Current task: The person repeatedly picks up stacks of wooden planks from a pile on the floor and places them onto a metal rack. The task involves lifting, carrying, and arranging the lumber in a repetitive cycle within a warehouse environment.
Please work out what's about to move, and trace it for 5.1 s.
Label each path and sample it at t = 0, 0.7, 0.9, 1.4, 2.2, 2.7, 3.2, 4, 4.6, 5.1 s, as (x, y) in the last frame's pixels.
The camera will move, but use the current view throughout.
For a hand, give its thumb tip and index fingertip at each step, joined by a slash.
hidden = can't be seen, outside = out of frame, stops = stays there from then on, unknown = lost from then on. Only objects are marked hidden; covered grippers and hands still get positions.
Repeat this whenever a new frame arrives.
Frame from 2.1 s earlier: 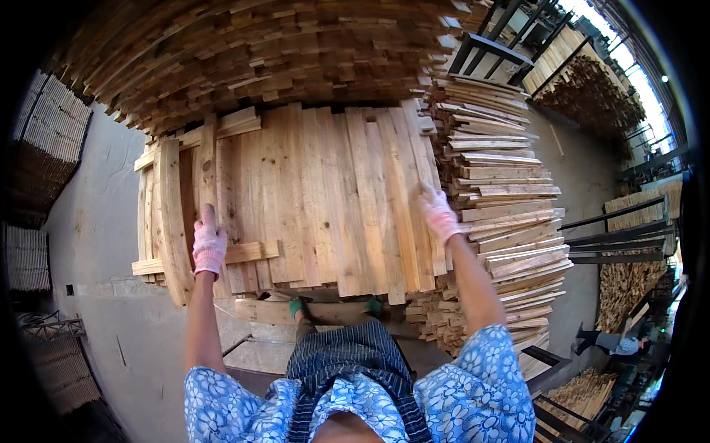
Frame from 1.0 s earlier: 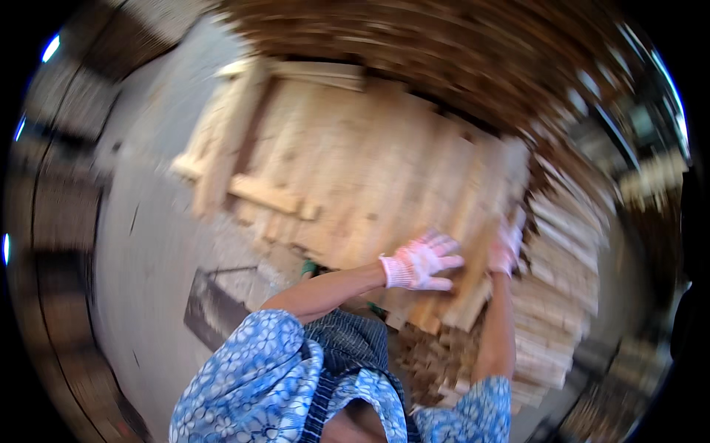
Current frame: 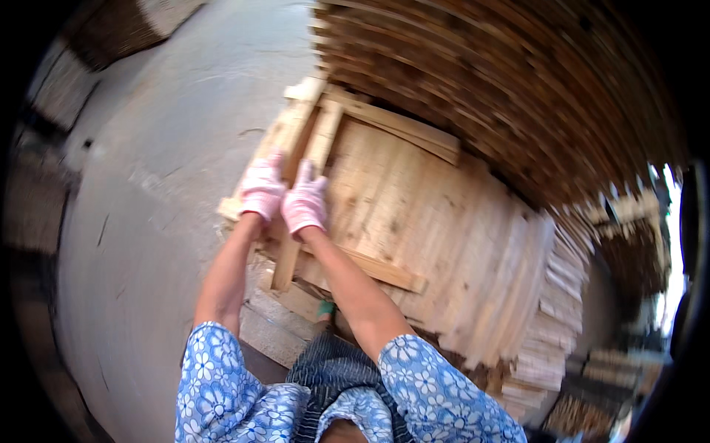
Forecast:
small stack of wooden planks: (277, 155) (421, 220) (372, 217) (359, 207) (349, 205) (380, 229) (338, 200) (373, 344) (434, 348) (451, 345)
pale wooden plank: hidden hidden (542, 369) (537, 367) (537, 367) (516, 294) (484, 285) (504, 204) (504, 201) (503, 198)
wooden plank: (307, 194) (490, 287) (486, 288) (486, 288) (486, 288) (486, 288) hidden hidden hidden hidden
left hand: (280, 180)/(274, 148) (394, 247)/(393, 213) (364, 232)/(364, 200) (351, 226)/(355, 196) (349, 225)/(349, 194) (376, 248)/(372, 215) (340, 215)/(337, 182) (387, 359)/(385, 354) (438, 348)/(440, 344) (461, 339)/(463, 338)
right hand: (292, 191)/(315, 163) (480, 287)/(497, 276) (525, 359)/(532, 370) (511, 362)/(519, 371) (535, 358)/(523, 371) (485, 337)/(506, 323) (454, 315)/(478, 306) (515, 215)/(501, 195) (505, 214)/(496, 188) (522, 266)/(534, 254)

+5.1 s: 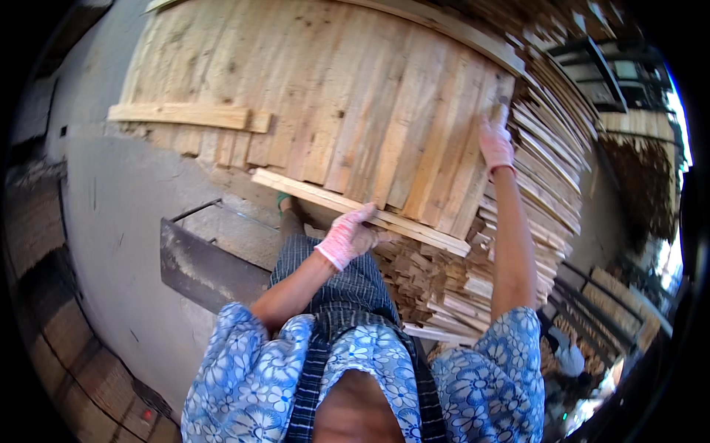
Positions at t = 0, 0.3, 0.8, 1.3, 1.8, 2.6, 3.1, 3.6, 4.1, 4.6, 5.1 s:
bundle of wooden planks: hidden hidden hidden hidden hidden hidden (502, 273) (513, 266) (519, 296) (508, 298) (480, 278)
small stack of wooden planks: (357, 212) (339, 218) (357, 167) (375, 172) stops
left hand: (372, 205)/(383, 205) (376, 238)/(388, 233) (302, 207)/(295, 181) (184, 125)/(191, 99) (143, 38)/(135, 40) (156, 43)/(145, 40) (379, 288)/(392, 274) (476, 213)/(450, 197) (471, 280)/(466, 258) (457, 294)/(450, 256) (441, 256)/(432, 232)
right hand: (480, 117)/(501, 106) (395, 254)/(390, 214) (411, 199)/(380, 180) (359, 147)/(347, 127) outside (177, 13)/(163, 3) (442, 274)/(453, 274) (476, 259)/(471, 287) (486, 305)/(475, 295) (465, 309)/(460, 295) (443, 290)/(437, 277)

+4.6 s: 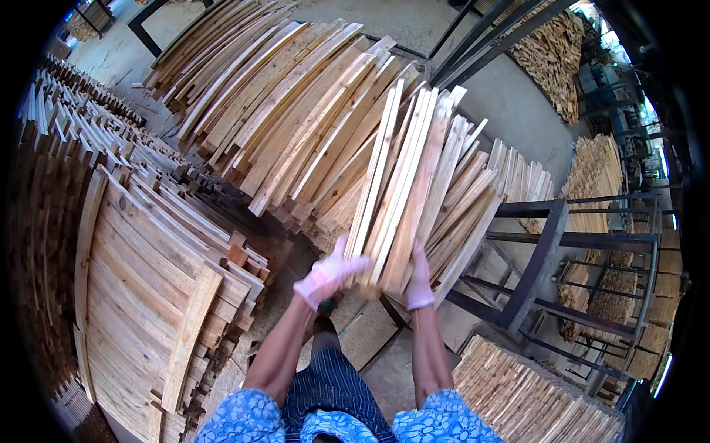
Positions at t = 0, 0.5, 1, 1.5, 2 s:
bundle of wooden planks: (405, 188) (369, 218) (356, 274) (338, 308) (119, 372)
left hand: (374, 267)/(341, 241) (336, 255)/(317, 245) (325, 278)/(330, 279) (319, 313)/(314, 269) (110, 379)/(113, 351)
right hand: (418, 243)/(404, 235) (385, 262)/(376, 252) (390, 277)/(375, 271) (417, 301)/(392, 265) (107, 318)/(105, 264)

